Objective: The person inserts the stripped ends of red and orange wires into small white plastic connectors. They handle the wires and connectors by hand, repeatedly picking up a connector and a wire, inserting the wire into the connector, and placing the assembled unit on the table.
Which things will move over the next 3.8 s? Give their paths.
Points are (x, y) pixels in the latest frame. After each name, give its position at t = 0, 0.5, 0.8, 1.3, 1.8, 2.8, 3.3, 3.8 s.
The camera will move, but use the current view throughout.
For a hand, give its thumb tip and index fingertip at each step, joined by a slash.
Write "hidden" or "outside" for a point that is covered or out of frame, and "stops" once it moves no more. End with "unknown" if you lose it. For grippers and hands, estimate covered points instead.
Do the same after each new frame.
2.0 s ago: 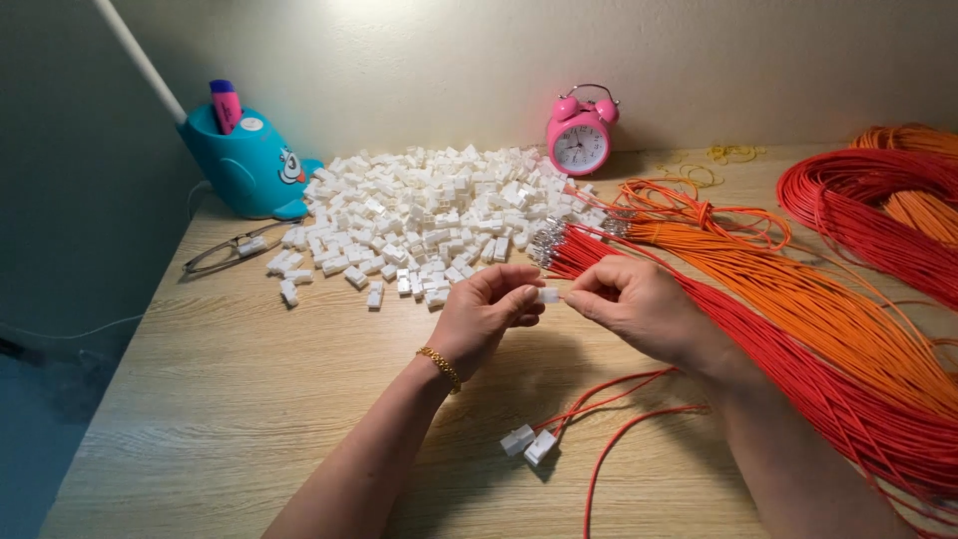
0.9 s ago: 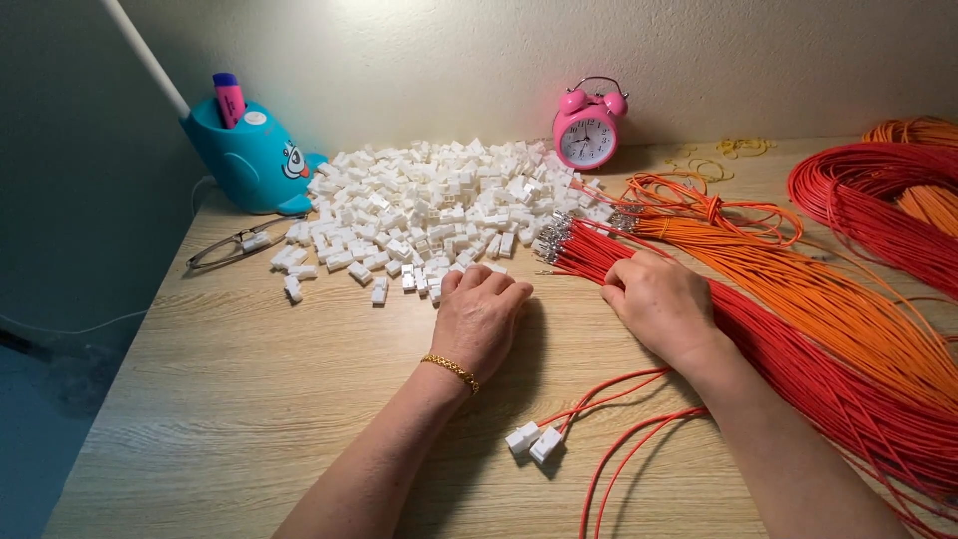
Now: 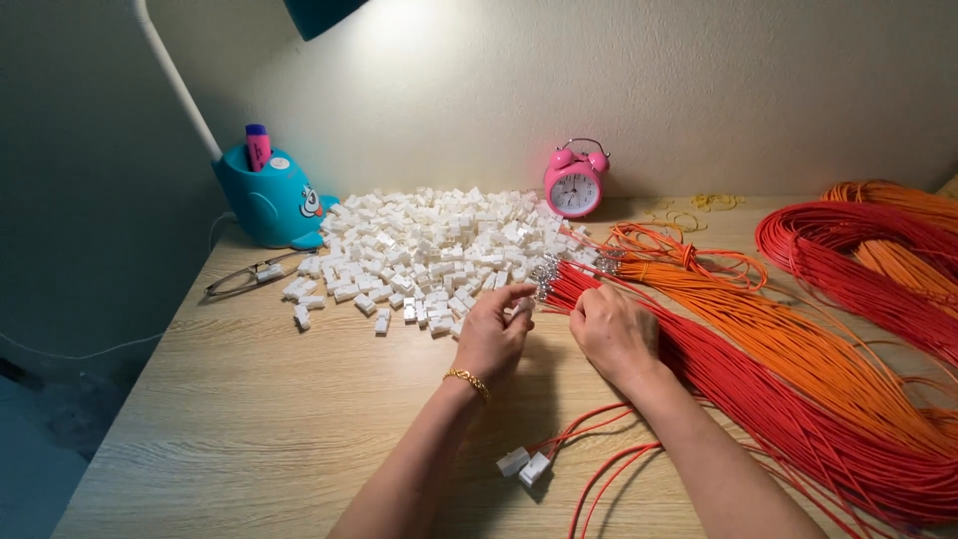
white plastic connector: (519, 310) (524, 303) (521, 305) (519, 305) (507, 293) (515, 301) (518, 300) (524, 304)
left hand: (530, 313)/(537, 290) (532, 314)/(529, 284) (531, 317)/(524, 288) (530, 318)/(521, 290) (511, 299)/(511, 279) (517, 297)/(501, 292) (511, 294)/(506, 289) (518, 298)/(515, 290)
right hand: (578, 314)/(587, 316) (581, 314)/(578, 310) (583, 309)/(583, 310) (573, 306)/(574, 309) (582, 301)/(577, 309) (572, 313)/(569, 325) stops

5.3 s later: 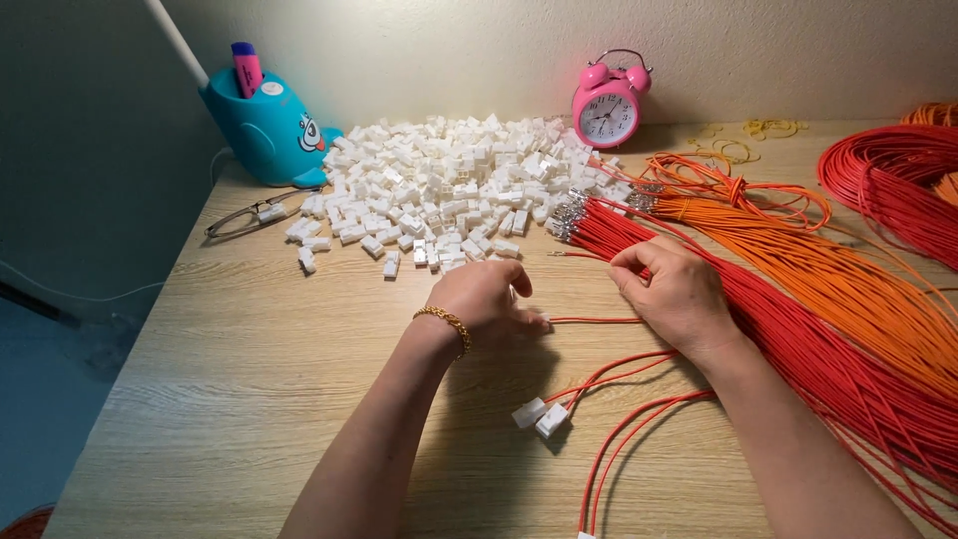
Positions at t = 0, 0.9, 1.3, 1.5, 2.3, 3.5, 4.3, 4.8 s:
white plastic connector: hidden (509, 296) (507, 265) (530, 230) (550, 246) (559, 251) (563, 254) (568, 247)
left hand: (542, 322)/(523, 292) (517, 327)/(507, 293) (520, 285)/(526, 263) (538, 235)/(537, 218) (539, 240)/(536, 229) (548, 248)/(548, 231) (556, 253)/(557, 234) (546, 237)/(541, 213)
right hand: (612, 272)/(615, 267) (582, 258)/(586, 254) (595, 245)/(600, 248) (611, 237)/(607, 250) (595, 259)/(594, 260) stops

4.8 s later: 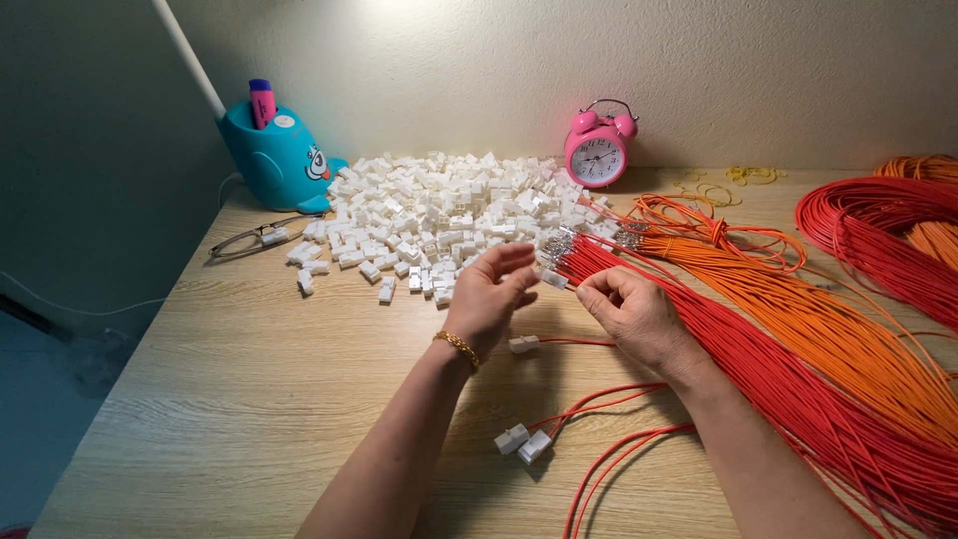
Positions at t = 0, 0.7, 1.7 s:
white plastic connector: (554, 279) (541, 376) (541, 376)
red wire: (575, 287) (606, 360) (606, 360)
white plastic connector: hidden (494, 301) (513, 296)
left hand: (533, 268)/(529, 245) (505, 323)/(517, 288) (528, 308)/(520, 294)
right hand: (579, 294)/(580, 297) (609, 293)/(605, 282) (603, 302)/(610, 306)

